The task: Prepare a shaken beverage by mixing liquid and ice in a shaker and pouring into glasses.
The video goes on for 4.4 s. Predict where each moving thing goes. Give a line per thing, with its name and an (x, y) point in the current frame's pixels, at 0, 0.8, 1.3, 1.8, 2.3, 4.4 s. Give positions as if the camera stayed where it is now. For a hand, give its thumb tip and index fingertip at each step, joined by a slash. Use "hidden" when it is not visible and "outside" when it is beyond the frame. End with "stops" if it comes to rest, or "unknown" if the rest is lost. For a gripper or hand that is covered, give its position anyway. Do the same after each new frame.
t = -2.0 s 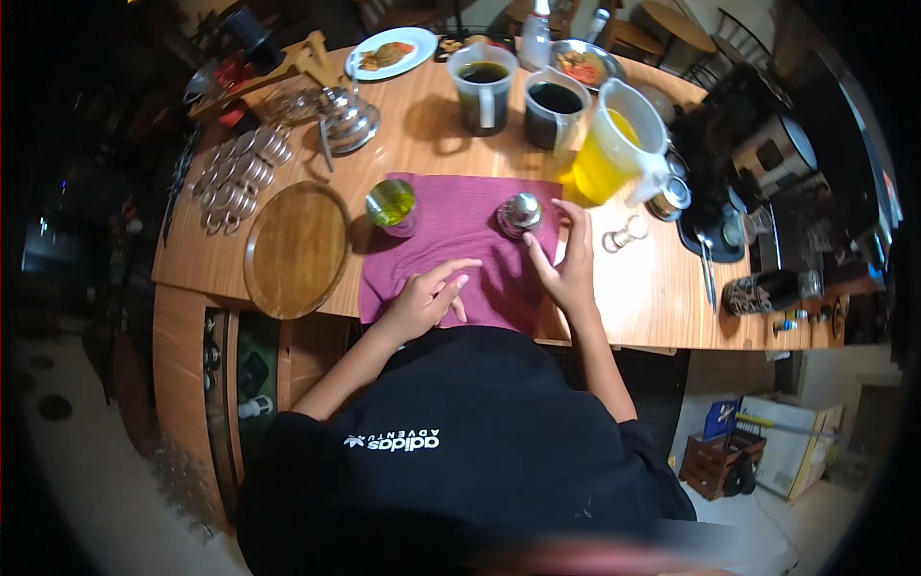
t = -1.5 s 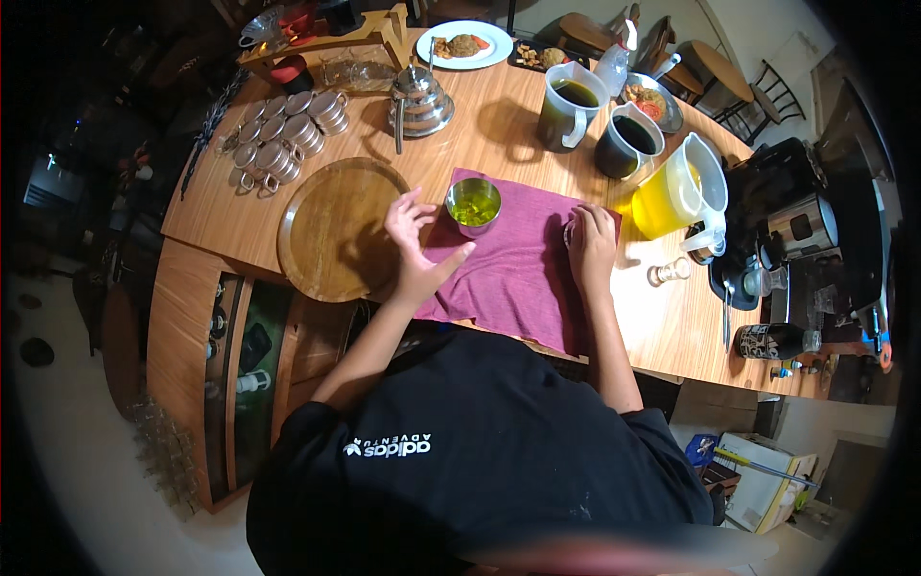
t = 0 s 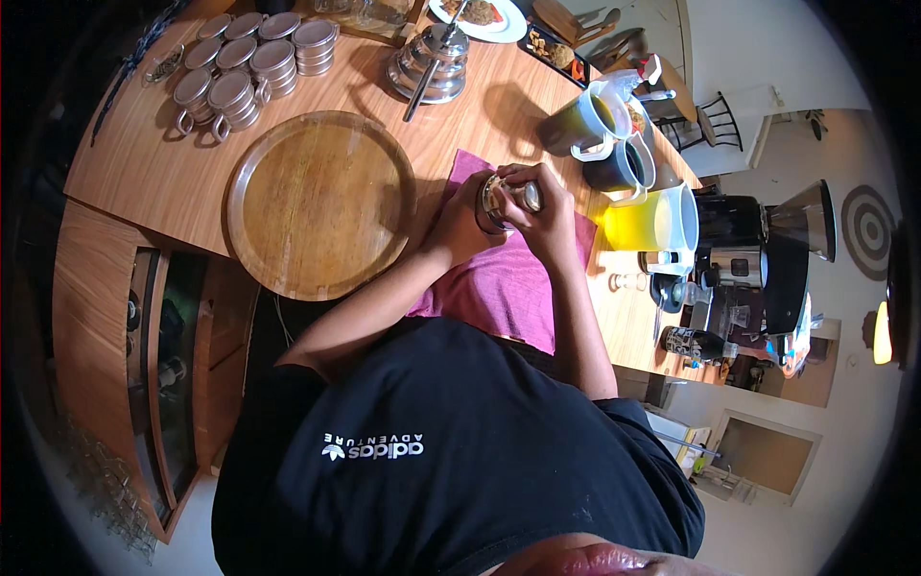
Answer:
steel cocktail shaker body: (488, 207) (491, 216) (491, 215) (490, 225) (490, 219) (700, 332)
steel cocktail shaker lid: (512, 199) (517, 206) (515, 200) (502, 207) (501, 207) (665, 389)
left hand: (505, 232)/(496, 171) (517, 235)/(499, 182) (511, 227)/(496, 186) (511, 239)/(505, 190) (509, 239)/(493, 175) (653, 428)/(705, 367)
right hand: (497, 194)/(514, 180) (506, 196)/(523, 185) (508, 198)/(519, 176) (486, 172)/(488, 158) (520, 178)/(508, 172) (673, 343)/(675, 312)

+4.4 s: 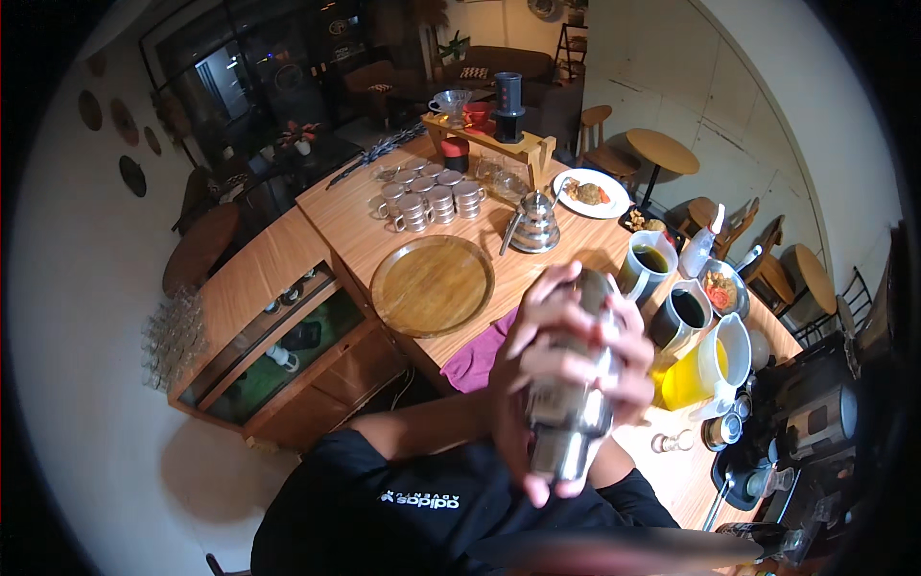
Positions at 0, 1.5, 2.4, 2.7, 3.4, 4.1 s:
steel cocktail shaker body: (581, 331) (638, 391) (595, 353) (591, 329) (622, 375) (610, 374)
steel cocktail shaker lid: (564, 425) (611, 488) (584, 401) (585, 364) (591, 472) (576, 475)
left hand: (544, 484)/(582, 366) (616, 410)/(613, 358) (601, 419)/(595, 332) (602, 382)/(593, 336) (597, 422)/(581, 398) (609, 414)/(598, 416)
right hand: (590, 381)/(597, 350) (617, 424)/(660, 326) (564, 376)/(593, 329) (583, 367)/(601, 320) (562, 508)/(634, 427) (555, 519)/(601, 448)

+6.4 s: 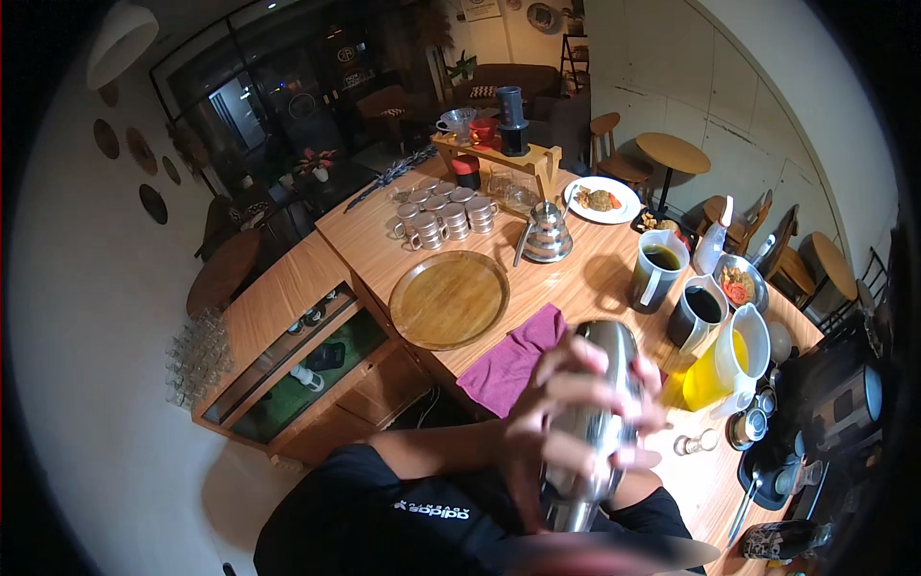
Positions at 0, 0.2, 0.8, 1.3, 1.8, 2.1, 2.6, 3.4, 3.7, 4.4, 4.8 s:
steel cocktail shaker body: (597, 389) (597, 358) (617, 380) (616, 376) (611, 355) (635, 321) (671, 389) (707, 319) (695, 327) (689, 308) (707, 300)
steel cocktail shaker lid: (576, 492) (595, 434) (588, 482) (586, 480) (591, 445) (618, 388) (633, 489) (694, 376) (670, 409) (665, 366) (687, 352)
left hand: (600, 498)/(626, 399) (591, 496)/(619, 396) (577, 518)/(624, 459) (542, 378)/(612, 372) (587, 509)/(619, 394) (615, 442)/(633, 333) (655, 480)/(700, 368) (694, 417)/(709, 318) (679, 395)/(684, 301) (688, 345)/(680, 316) (710, 380)/(711, 316)
right hand: (632, 391)/(607, 384) (608, 420)/(644, 370) (584, 410)/(633, 421) (562, 421)/(621, 434) (557, 465)/(610, 386) (586, 439)/(637, 335) (617, 453)/(688, 358) (688, 402)/(738, 359) (635, 453)/(720, 326) (632, 413)/(694, 322) (643, 410)/(704, 322)

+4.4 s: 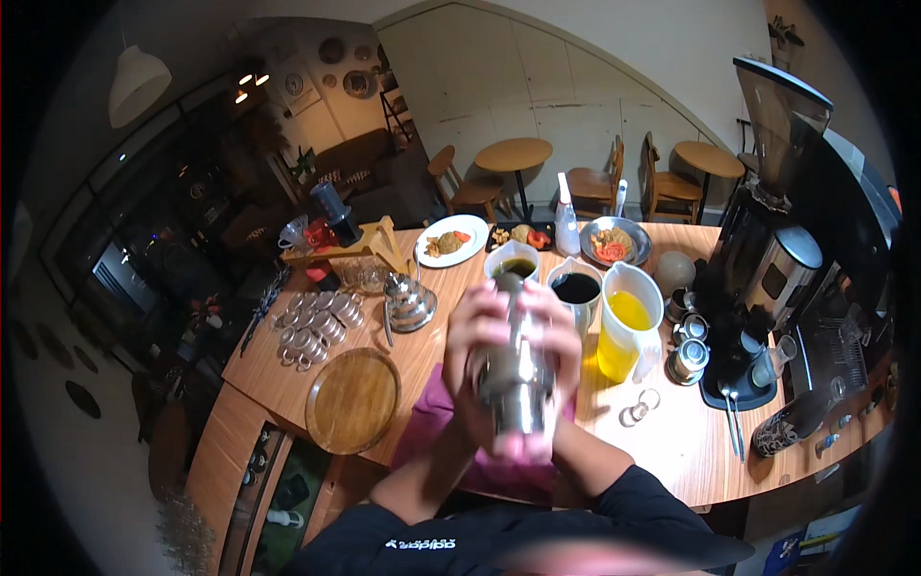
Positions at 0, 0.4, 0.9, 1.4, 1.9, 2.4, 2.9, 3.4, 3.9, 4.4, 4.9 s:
steel cocktail shaker body: (512, 328) (517, 315) (525, 368) (511, 333) (468, 331) (448, 341) (460, 341) (437, 349) (440, 363) (451, 341) (443, 376)
steel cocktail shaker lid: (515, 392) (520, 374) (531, 482) (516, 421) (461, 380) (455, 397) (464, 403) (443, 397) (443, 410) (457, 366) (459, 447)
left hand: (530, 361)/(507, 340) (548, 393)/(526, 329) (553, 394)/(513, 383) (518, 369)/(506, 351) (469, 401)/(446, 321) (458, 412)/(424, 342) (477, 382)/(446, 341) (457, 455)/(410, 341) (462, 425)/(425, 367) (462, 395)/(445, 322) (476, 490)/(450, 395)
right hand: (506, 447)/(528, 335) (510, 442)/(536, 330) (531, 502)/(559, 401) (508, 477)/(527, 360) (459, 439)/(453, 332) (461, 448)/(436, 352) (457, 455)/(455, 346) (462, 465)/(428, 340) (448, 462)/(425, 353) (454, 407)/(456, 319) (463, 484)/(455, 407)

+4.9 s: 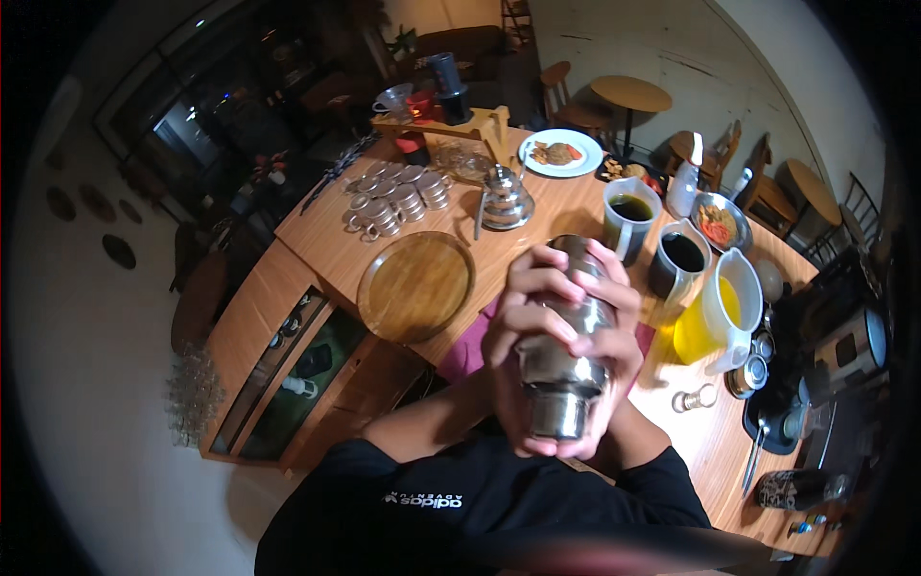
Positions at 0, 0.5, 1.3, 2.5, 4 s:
steel cocktail shaker body: (571, 302) (564, 278) (566, 302) (535, 310) (470, 365)
steel cocktail shaker lid: (561, 389) (580, 301) (567, 378) (545, 328) (453, 349)
left hand: (558, 441)/(573, 328) (595, 340)/(575, 244) (567, 429)/(573, 317) (551, 369)/(541, 285) (424, 346)/(451, 311)
right hand: (546, 429)/(574, 344) (598, 333)/(588, 250) (548, 351)/(575, 316) (557, 368)/(560, 276) (449, 415)/(472, 315)

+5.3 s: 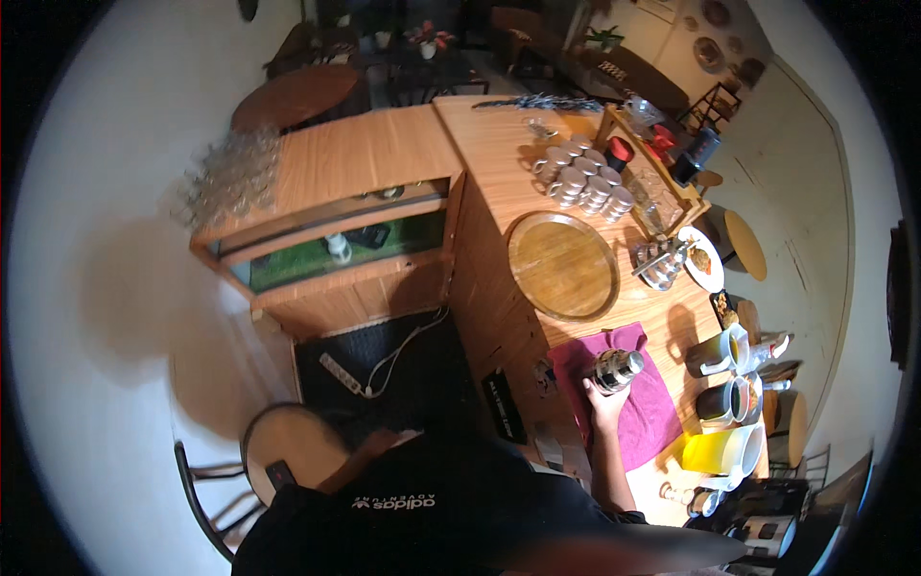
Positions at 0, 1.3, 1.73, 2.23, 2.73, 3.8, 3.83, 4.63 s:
steel cocktail shaker body: (606, 377) (564, 375) (564, 373) (566, 372) (568, 385) (551, 386) (548, 387) (569, 378)
steel cocktail shaker lid: (625, 366) (585, 362) (588, 359) (602, 354) (600, 368) (565, 369) (561, 370) (584, 334)
left hand: (398, 436)/(400, 435) (284, 469)/(259, 470) (278, 459)/(281, 458) (248, 457)/(276, 454) (251, 456)/(278, 457) (435, 360)/(418, 334) (454, 366)/(440, 332) (564, 341)/(582, 350)
right hand: (582, 381)/(613, 356) (540, 386)/(582, 352) (544, 383)/(581, 351) (557, 383)/(594, 347) (556, 395)/(591, 360) (534, 404)/(583, 355) (531, 404)/(579, 354) (644, 411)/(661, 414)

